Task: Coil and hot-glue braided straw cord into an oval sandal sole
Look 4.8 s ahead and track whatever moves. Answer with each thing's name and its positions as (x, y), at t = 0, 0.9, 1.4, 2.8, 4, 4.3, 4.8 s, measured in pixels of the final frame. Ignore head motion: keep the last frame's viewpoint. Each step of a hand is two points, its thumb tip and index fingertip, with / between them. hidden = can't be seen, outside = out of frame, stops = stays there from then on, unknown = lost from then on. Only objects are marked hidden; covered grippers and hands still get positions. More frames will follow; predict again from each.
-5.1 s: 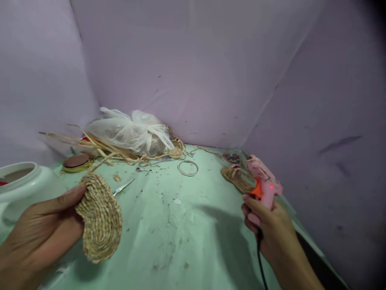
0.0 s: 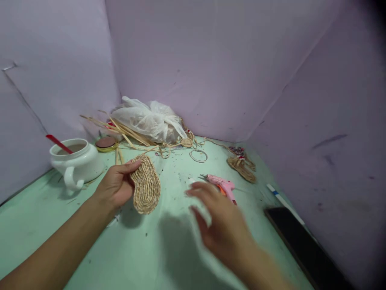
coiled straw sandal sole: (145, 185) (172, 199) (169, 191) (156, 218) (156, 209) (157, 212) (153, 198)
pink hot glue gun: (224, 186) (230, 178) (230, 186) (216, 191) (224, 183) (222, 180) (226, 180)
left hand: (143, 164)/(144, 151) (172, 186)/(164, 181) (169, 183)/(161, 179) (173, 192)/(170, 194) (156, 175)/(144, 186) (161, 197)/(153, 190) (155, 183)/(154, 172)

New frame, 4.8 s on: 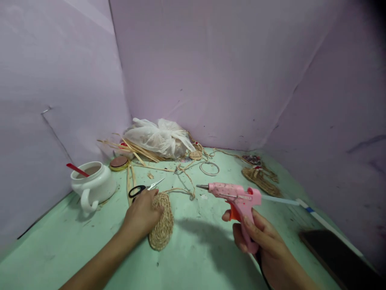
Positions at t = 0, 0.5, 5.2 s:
coiled straw sandal sole: (162, 222) (160, 222) (186, 215)
pink hot glue gun: (239, 200) (258, 193) hidden
left hand: (163, 205)/(161, 192) (147, 182)/(143, 180) (183, 214)/(183, 213)
right hand: (243, 214)/(228, 217) (256, 208)/(243, 206) unknown

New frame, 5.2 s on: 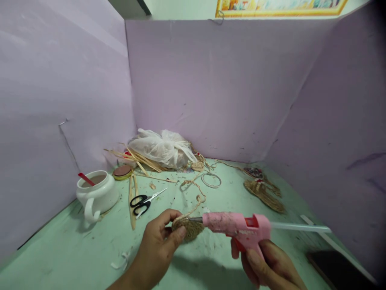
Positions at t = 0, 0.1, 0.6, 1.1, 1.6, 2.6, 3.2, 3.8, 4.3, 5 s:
coiled straw sandal sole: (189, 229) (189, 229) (189, 227) (188, 225) (188, 223) (186, 221) (184, 220) (183, 219) (182, 217) (188, 236)
pink hot glue gun: hidden hidden (242, 227) (239, 225) (237, 225) (235, 223) (236, 222) (237, 221) (243, 211) (246, 213)
left hand: (186, 227)/(186, 227) (186, 227)/(185, 226) (184, 225)/(183, 221) (183, 222)/(181, 219) (182, 219)/(180, 216) (179, 216)/(176, 213) (176, 216)/(173, 213) (174, 214)/(173, 211) (174, 211)/(170, 209) (182, 228)/(181, 228)

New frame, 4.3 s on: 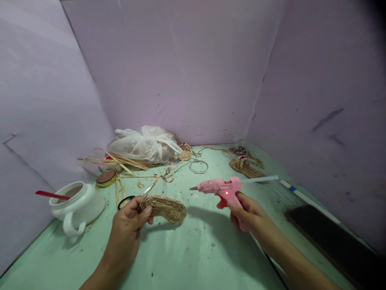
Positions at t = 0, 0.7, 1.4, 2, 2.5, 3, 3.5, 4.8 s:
coiled straw sandal sole: (165, 209) (169, 227) (170, 229) (171, 228) (171, 227) (172, 226) (170, 228) (167, 231)
braided straw cord: (165, 176) (165, 176) (164, 196) (169, 187) (182, 184) (188, 181) (188, 182) (186, 184)
left hand: (154, 206)/(152, 205) (161, 221)/(163, 221) (165, 220)/(166, 222) (164, 217)/(165, 217) (164, 214)/(165, 214) (165, 214)/(164, 212) (162, 213)/(163, 214) (164, 218)/(162, 220)
right hand: (225, 200)/(223, 209) (187, 183)/(174, 179) (181, 200)/(164, 208) (179, 208)/(168, 217) (187, 215)/(180, 219) (189, 211)/(179, 218) (187, 215)/(170, 218) (186, 215)/(173, 224)

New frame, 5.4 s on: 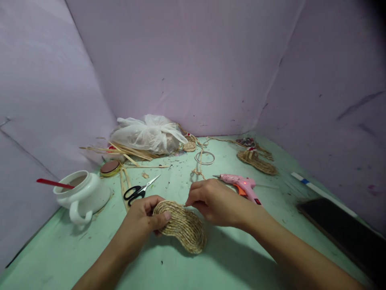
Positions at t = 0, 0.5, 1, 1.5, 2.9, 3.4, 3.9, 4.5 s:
coiled straw sandal sole: (182, 226) (181, 222) (180, 220) (185, 230) (187, 233) stops
braided straw cord: (197, 175) (200, 174) (199, 172) (195, 178) (205, 195) (224, 200) (244, 206) (254, 207)
left hand: (175, 213)/(171, 215) (174, 210)/(170, 212) (174, 208)/(171, 210) (170, 216)/(166, 214) (181, 243)/(182, 225) (178, 244)/(181, 227) (179, 244)/(180, 229) (181, 244)/(181, 224)
right hand: (199, 205)/(186, 211) (201, 207)/(190, 211) (200, 206)/(190, 210) (206, 214)/(194, 219) (221, 188)/(219, 197) unknown

